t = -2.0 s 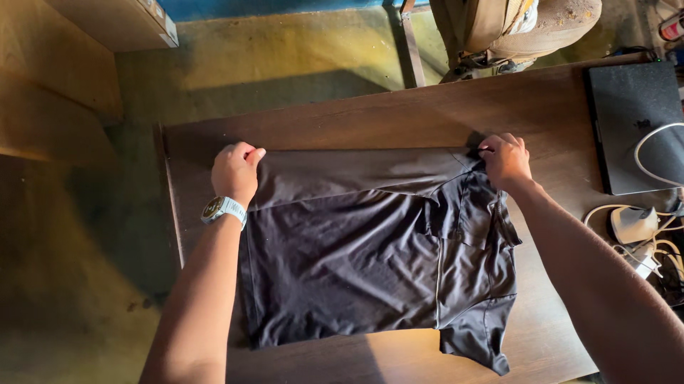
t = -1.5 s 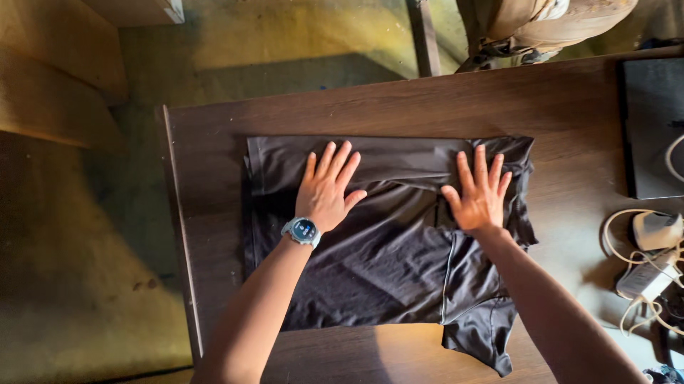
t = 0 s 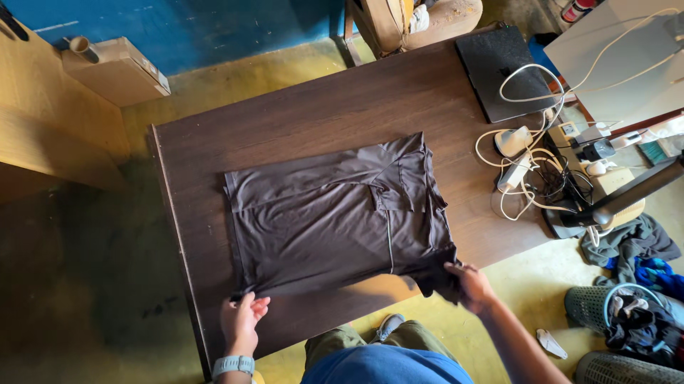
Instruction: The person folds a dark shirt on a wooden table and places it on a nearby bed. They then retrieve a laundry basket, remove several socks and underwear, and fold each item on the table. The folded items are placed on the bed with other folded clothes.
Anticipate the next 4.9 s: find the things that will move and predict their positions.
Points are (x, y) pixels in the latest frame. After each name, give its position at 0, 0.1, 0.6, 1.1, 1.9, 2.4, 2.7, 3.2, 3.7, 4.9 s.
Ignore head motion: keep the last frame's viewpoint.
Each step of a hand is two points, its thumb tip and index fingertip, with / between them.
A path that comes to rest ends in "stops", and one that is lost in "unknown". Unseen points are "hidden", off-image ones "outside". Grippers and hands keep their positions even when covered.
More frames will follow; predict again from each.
dark T-shirt: (340, 219) (337, 216) (333, 199) (338, 192) (360, 198) (360, 198) (360, 198) (360, 198) (360, 219) (353, 235)
left hand: (250, 291)/(248, 292) (247, 283)/(244, 286) (270, 247)/(253, 241) (405, 208)/(401, 197) (381, 211)/(373, 186) (278, 317)/(254, 298) (249, 289)/(232, 277) (275, 193)/(264, 175) (257, 221)/(256, 203) (317, 198)/(310, 183)
right hand: (448, 266)/(442, 269) (452, 245)/(449, 248) (414, 202)/(421, 178) (432, 203)/(433, 179) (422, 219)/(431, 192) (451, 230)/(467, 199) (365, 292)/(373, 273) (306, 261)/(309, 272) (288, 287)/(291, 292) (352, 288)/(347, 294)

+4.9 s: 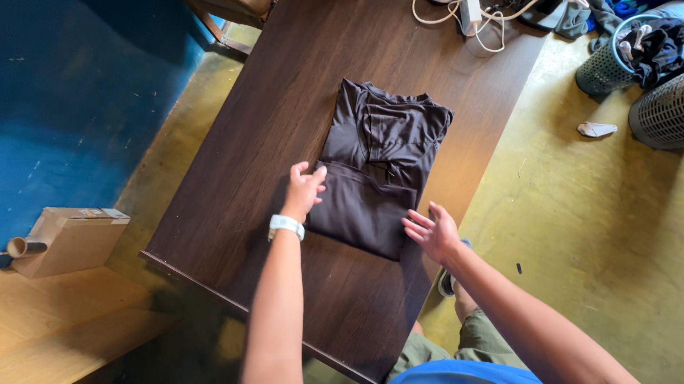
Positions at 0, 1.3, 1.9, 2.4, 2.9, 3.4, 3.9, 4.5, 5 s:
dark T-shirt: (379, 169) (369, 201) (370, 194) (374, 200) (382, 154) (395, 181) (407, 196) (398, 205) (405, 207)
left hand: (323, 171)/(308, 166) (314, 192)/(316, 195) (365, 193)/(349, 165) (343, 175)/(337, 154) (335, 174)/(341, 169) (395, 253)/(393, 227) (368, 217)/(351, 207) (410, 239)/(405, 245) (384, 216)/(366, 221)
right hand: (423, 209)/(424, 216) (430, 195)/(421, 201) (381, 207)/(388, 176) (405, 174)/(406, 148) (436, 157)/(431, 151) (453, 217)/(442, 200) (411, 253)/(427, 254) (456, 185)/(483, 178) (449, 202)/(457, 202)

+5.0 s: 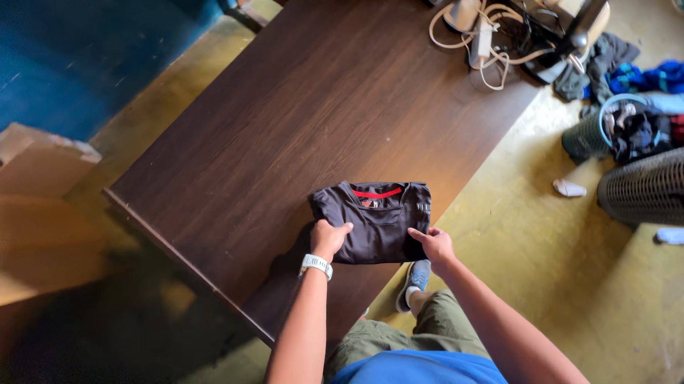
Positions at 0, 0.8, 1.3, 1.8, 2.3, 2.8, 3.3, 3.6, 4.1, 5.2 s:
dark T-shirt: (372, 222) (357, 304) outside outside outside outside outside outside outside hidden
left hand: (350, 224)/(331, 225) (341, 341)/(325, 328) outside outside outside outside outside outside outside outside
right hand: (411, 230)/(418, 233) (377, 251)/(362, 246) outside outside outside outside outside outside outside outside

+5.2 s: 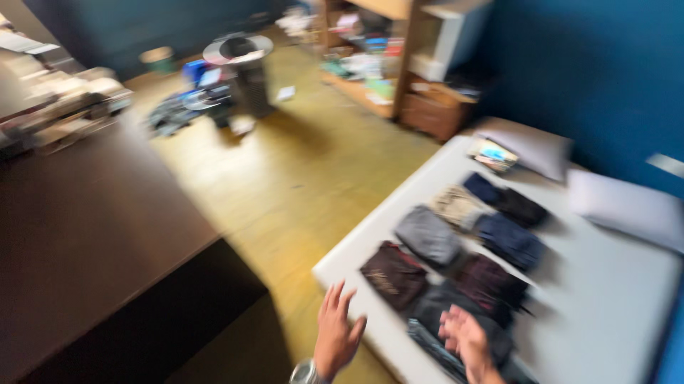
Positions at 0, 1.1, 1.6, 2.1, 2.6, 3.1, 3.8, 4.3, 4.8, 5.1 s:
small blue laundry basket: (217, 105) (217, 105) (217, 105) (217, 105) (217, 105) (217, 105) (217, 105) (217, 105) (234, 122) (231, 117)
left hand: (361, 320)/(352, 293) (247, 164)/(236, 159) (237, 98)/(231, 93) (228, 74)/(221, 74) (220, 68)/(214, 69) (220, 65)/(214, 66) (230, 74)/(225, 77) (236, 129)/(231, 132) (241, 150)/(237, 154) (237, 145)/(234, 145)
right hand: (448, 321)/(449, 306) (319, 148)/(322, 132) (298, 103)/(304, 97) (270, 65)/(272, 63) (257, 59)/(258, 58) (250, 58)/(249, 58) (244, 72)/(241, 74) (247, 121)/(248, 121) (257, 135)/(265, 132) (254, 130)/(258, 132)

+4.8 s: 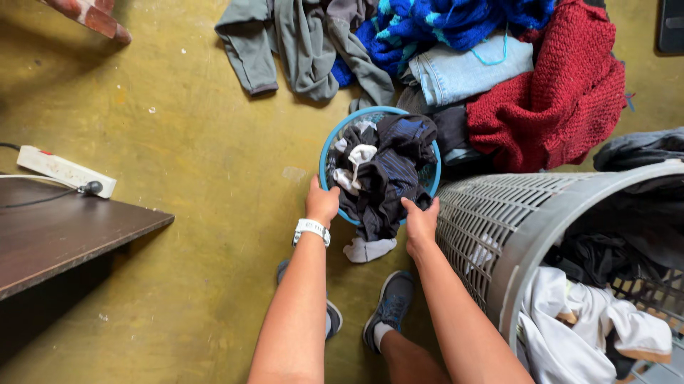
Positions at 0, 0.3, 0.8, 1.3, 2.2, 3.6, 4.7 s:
small blue laundry basket: (379, 169) (371, 179) outside hidden hidden hidden hidden
white ankle sock with black lettering: (361, 156) (349, 163) outside hidden hidden hidden hidden
plain white ankle sock: (345, 180) (336, 192) outside outside hidden hidden hidden
left hand: (336, 189)/(323, 180) (324, 208)/(322, 192) outside unknown
right hand: (405, 199)/(437, 195) (407, 208)/(415, 204) (460, 354)/(490, 337) outside unknown

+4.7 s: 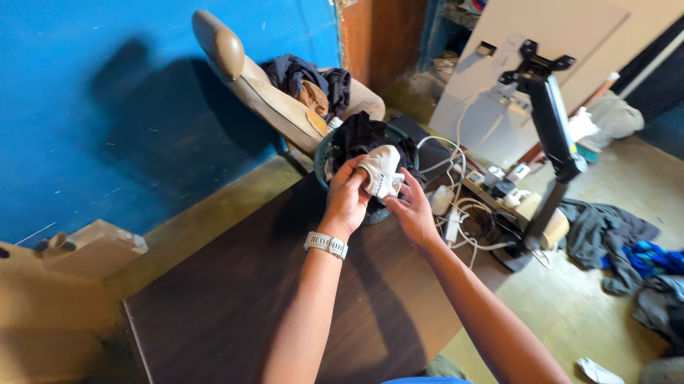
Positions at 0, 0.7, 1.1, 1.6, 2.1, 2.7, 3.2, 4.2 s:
white ankle sock with black lettering: (382, 172) (392, 215) (385, 234) (363, 299) (360, 291) stops
plain white ankle sock: (350, 181) (350, 181) (350, 181) (350, 181) (349, 182) (355, 177) (404, 201) (421, 260)
left hand: (360, 167)/(364, 158) (359, 200)/(355, 185) (364, 226)/(357, 221) (342, 302)/(327, 295) (343, 181)/(342, 181) (319, 167)/(328, 157) (360, 198)/(367, 195) (374, 209)/(382, 210)
right hand: (386, 198)/(399, 172) (431, 234)/(428, 222) (422, 249)/(428, 227) (397, 293)/(386, 278) (390, 225)/(392, 200) (379, 215)/(386, 177) (430, 201)/(429, 183) (414, 227)/(406, 193)

